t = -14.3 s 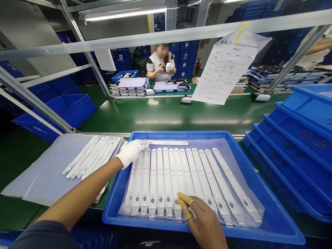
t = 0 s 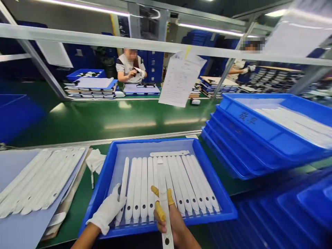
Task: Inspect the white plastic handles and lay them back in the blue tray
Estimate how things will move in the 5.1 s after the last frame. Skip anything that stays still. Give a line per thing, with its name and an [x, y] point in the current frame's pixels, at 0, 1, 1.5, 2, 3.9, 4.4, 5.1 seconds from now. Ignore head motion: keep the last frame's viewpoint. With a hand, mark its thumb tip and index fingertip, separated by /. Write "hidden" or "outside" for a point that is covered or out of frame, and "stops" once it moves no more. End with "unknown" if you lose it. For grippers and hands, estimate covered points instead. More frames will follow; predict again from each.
white plastic handle: hidden hidden hidden [133, 196] [117, 164] [138, 193] [129, 195]
white plastic handle: [164, 204] [154, 200] [152, 200] [149, 200] [150, 201] [165, 189] [155, 185]
right hand: [166, 185]/[150, 191] [162, 203]/[141, 205] unknown

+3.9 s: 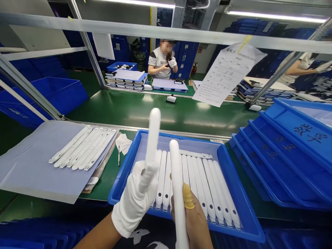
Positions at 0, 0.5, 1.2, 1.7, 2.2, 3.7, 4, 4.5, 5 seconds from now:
white plastic handle: [151, 152] [182, 190] [160, 191] [164, 184] [161, 184] hidden [130, 160] [134, 165] [134, 165]
white plastic handle: [178, 195] [202, 192] [183, 185] [170, 185] [168, 188] [143, 167] [140, 168] stops
left hand: [158, 177]/[154, 155] [170, 190]/[165, 165] [156, 170]/[160, 157] [165, 175]/[164, 161] [159, 174]/[164, 164] unknown
right hand: [179, 183]/[167, 181] [192, 178]/[187, 163] [185, 161]/[181, 153] [173, 167]/[170, 158] [168, 173]/[169, 160] [143, 160]/[145, 156] [147, 162]/[147, 159] [157, 155]/[159, 148] [155, 152]/[159, 147]

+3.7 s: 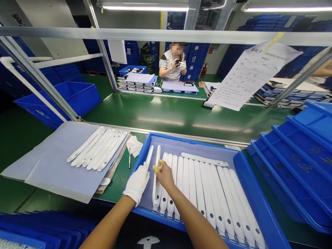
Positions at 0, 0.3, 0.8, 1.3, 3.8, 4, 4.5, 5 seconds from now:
white plastic handle: hidden [145, 168] [150, 174] stops
white plastic handle: [160, 181] [160, 181] [160, 181] [160, 181] [175, 203] [174, 197] [175, 194] [183, 191]
white plastic handle: [167, 183] [167, 183] [167, 183] [167, 183] [184, 204] [183, 198] [182, 194] [191, 193]
right hand: [154, 165]/[156, 161] [157, 167]/[157, 163] [167, 160]/[170, 153] [166, 157]/[169, 152] [190, 180]/[177, 175] [187, 174]/[174, 176] [185, 169]/[172, 174] [198, 192]/[186, 180]

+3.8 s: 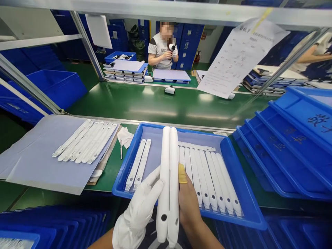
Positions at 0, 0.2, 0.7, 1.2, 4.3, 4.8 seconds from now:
white plastic handle: [164, 183] [163, 178] [164, 176] [171, 173] [168, 167] hidden
white plastic handle: [174, 185] [173, 179] [172, 176] [181, 174] [180, 172] [156, 164]
left hand: [164, 177]/[167, 162] [163, 172]/[165, 158] [166, 173]/[167, 154] [174, 204]/[173, 173] [158, 182]/[158, 166] unknown
right hand: [178, 162]/[168, 160] [176, 158]/[165, 160] [174, 153]/[163, 159] [185, 172]/[176, 164] [177, 174]/[171, 161] [153, 156]/[155, 154]

